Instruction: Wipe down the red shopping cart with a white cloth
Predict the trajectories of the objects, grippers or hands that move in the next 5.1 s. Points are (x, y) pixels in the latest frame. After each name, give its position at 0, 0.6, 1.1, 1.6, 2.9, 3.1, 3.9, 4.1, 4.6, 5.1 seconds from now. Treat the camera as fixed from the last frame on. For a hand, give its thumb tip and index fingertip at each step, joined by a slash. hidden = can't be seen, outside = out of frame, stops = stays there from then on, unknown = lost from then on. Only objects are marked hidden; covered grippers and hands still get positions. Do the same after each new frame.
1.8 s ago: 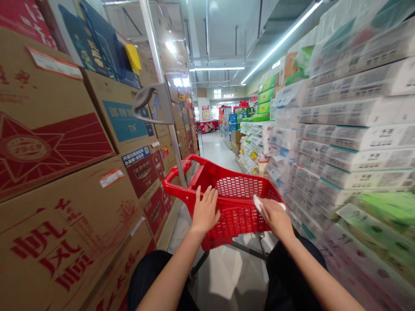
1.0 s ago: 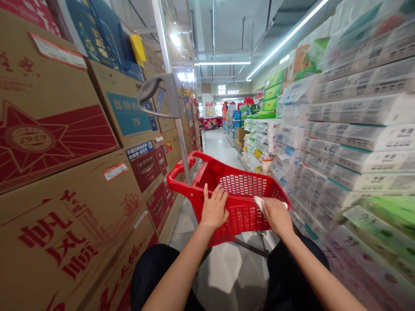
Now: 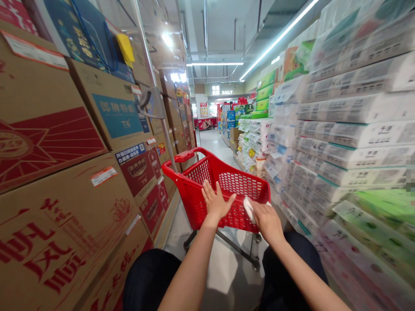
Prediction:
white cloth: (250, 208) (241, 215) (239, 214) (238, 211) (238, 209) (229, 212) (239, 209) (241, 204) (239, 202) (244, 193)
left hand: (234, 196)/(217, 183) (230, 201)/(221, 190) (225, 203)/(223, 189) (224, 203)/(221, 188) (207, 199)/(208, 186) (219, 200)/(215, 193) (222, 206)/(222, 194) (221, 207)/(224, 195) (220, 206)/(220, 194) (225, 206)/(225, 194)
right hand: (253, 211)/(248, 200) (240, 217)/(236, 208) (244, 218)/(239, 211) (232, 216)/(230, 212) (240, 218)/(233, 207) (234, 221)/(226, 209) (246, 219)/(238, 207) (247, 209)/(239, 200) (244, 209)/(237, 199) (250, 198)/(243, 190)

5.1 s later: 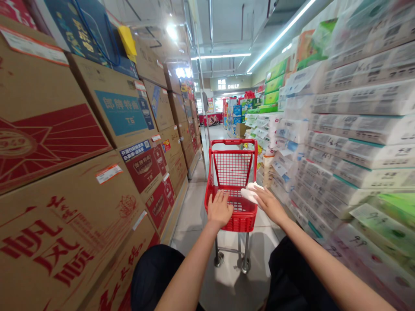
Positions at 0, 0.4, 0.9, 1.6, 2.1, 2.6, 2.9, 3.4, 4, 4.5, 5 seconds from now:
red shopping cart: (232, 190) (233, 191) (233, 188) (233, 187) (227, 187) (227, 191) (233, 189) (236, 192) (241, 195) (244, 195) (244, 195)
white cloth: (250, 193) (245, 210) (251, 204) (246, 203) (250, 202) (227, 209) (237, 195) (236, 195) (238, 197) (241, 194) (253, 189)
left hand: (230, 206)/(230, 193) (230, 204)/(229, 193) (236, 212)/(233, 191) (232, 210)/(234, 190) (235, 212)/(230, 190) (204, 200)/(201, 185) (204, 196)/(203, 183) (229, 206)/(218, 187) (222, 212)/(216, 189) (228, 209)/(233, 189) (227, 211)/(232, 190)
right hand: (256, 198)/(249, 190) (251, 221)/(243, 208) (251, 215)/(244, 202) (245, 215)/(237, 202) (251, 207)/(247, 205) (232, 213)/(226, 208) (238, 200)/(233, 195) (241, 200)/(234, 192) (243, 203)/(236, 194) (245, 201)/(239, 192) (253, 197)/(247, 187)

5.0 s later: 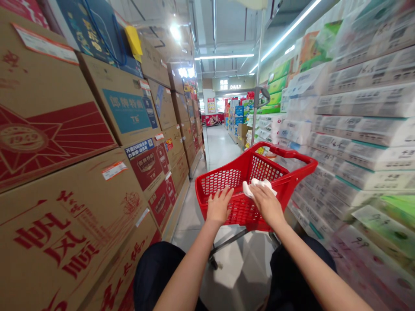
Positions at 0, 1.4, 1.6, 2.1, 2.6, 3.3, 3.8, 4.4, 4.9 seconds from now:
white cloth: (255, 187) (259, 186) (241, 193) (264, 184) (281, 176) (278, 178) (272, 180) (254, 188) (233, 200)
left hand: (229, 209)/(234, 189) (231, 212)/(235, 190) (229, 212)/(233, 189) (231, 211)/(234, 188) (229, 211)/(233, 191) (231, 212)/(236, 193) (229, 212)/(233, 192) (232, 214)/(231, 191) (230, 210)/(223, 187)
right hand: (255, 196)/(249, 186) (256, 192)/(252, 187) (241, 199)/(236, 193) (261, 191)/(257, 185) (281, 186)/(277, 175) (274, 188)/(269, 178) (271, 190)/(266, 179) (255, 195)/(250, 186) (236, 209)/(229, 198)

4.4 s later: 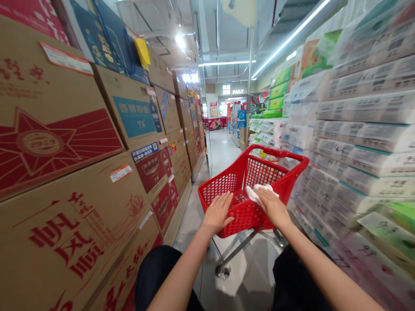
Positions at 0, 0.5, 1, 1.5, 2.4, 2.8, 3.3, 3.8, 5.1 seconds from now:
red shopping cart: (248, 194) (249, 192) (246, 190) (241, 188) (241, 189) (237, 188) (236, 187) (237, 186) (241, 190)
white cloth: (257, 193) (236, 204) (242, 203) (246, 197) (250, 207) (267, 202) (249, 207) (260, 205) (276, 199)
left hand: (234, 218)/(234, 195) (233, 214)/(226, 191) (236, 214)/(230, 191) (233, 217)/(226, 193) (240, 214)/(240, 196) (235, 219)/(238, 205) (242, 218)/(243, 197) (247, 208)/(249, 193) (237, 201)/(243, 187)
right hand: (258, 200)/(253, 191) (239, 213)/(232, 201) (243, 215)/(236, 203) (246, 208)/(239, 198) (248, 216)/(242, 203) (269, 214)/(264, 201) (248, 217)/(241, 206) (257, 215)/(253, 203) (268, 209)/(269, 193)

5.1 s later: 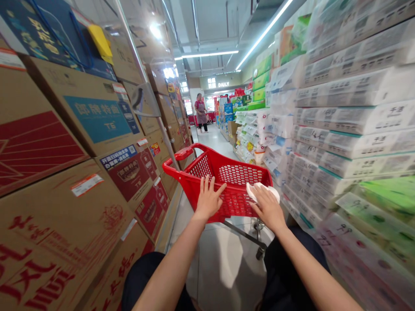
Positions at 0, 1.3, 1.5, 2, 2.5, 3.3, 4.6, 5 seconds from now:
red shopping cart: (224, 187) (224, 193) (224, 194) (227, 194) (227, 195) (224, 195) (227, 196) (223, 194)
white cloth: (259, 192) (240, 190) (238, 189) (267, 192) (258, 190) (250, 191) (244, 194) (264, 197)
left hand: (222, 198)/(226, 184) (224, 202)/(226, 182) (220, 202)/(221, 182) (226, 204)/(227, 183) (218, 202)/(225, 184) (215, 202)/(217, 184) (222, 205)/(226, 187) (215, 201)/(217, 185)
right hand: (253, 202)/(252, 187) (235, 196)/(230, 184) (236, 199)/(229, 186) (259, 197)/(256, 184) (255, 199)/(250, 185) (247, 200)/(241, 187) (240, 200)/(233, 188) (264, 203)/(256, 190)

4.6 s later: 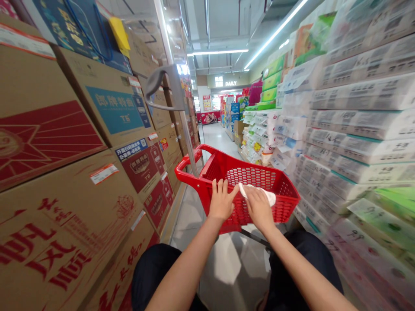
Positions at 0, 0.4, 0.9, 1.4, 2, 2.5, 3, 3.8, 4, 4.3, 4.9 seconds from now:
white cloth: (255, 193) (276, 197) (264, 209) (266, 215) (260, 216) (245, 214) (268, 207) (255, 210) (244, 209) (249, 196) (235, 204)
left hand: (232, 202)/(238, 185) (225, 198)/(228, 183) (239, 193)/(225, 178) (230, 195)/(223, 181) (225, 193)/(222, 180) (234, 198)/(227, 186) (230, 199)/(232, 185) (228, 198)/(227, 185) (222, 194)/(221, 184) (229, 201)/(229, 192) (212, 199)/(221, 187)
right hand: (251, 199)/(244, 186) (275, 203)/(268, 190) (263, 220)/(254, 200) (272, 223)/(263, 208) (260, 229)/(253, 217) (251, 230)/(239, 215) (269, 218)/(261, 204) (262, 222)/(251, 212) (255, 225)/(241, 214) (257, 202)/(247, 194) (244, 208)/(234, 203)

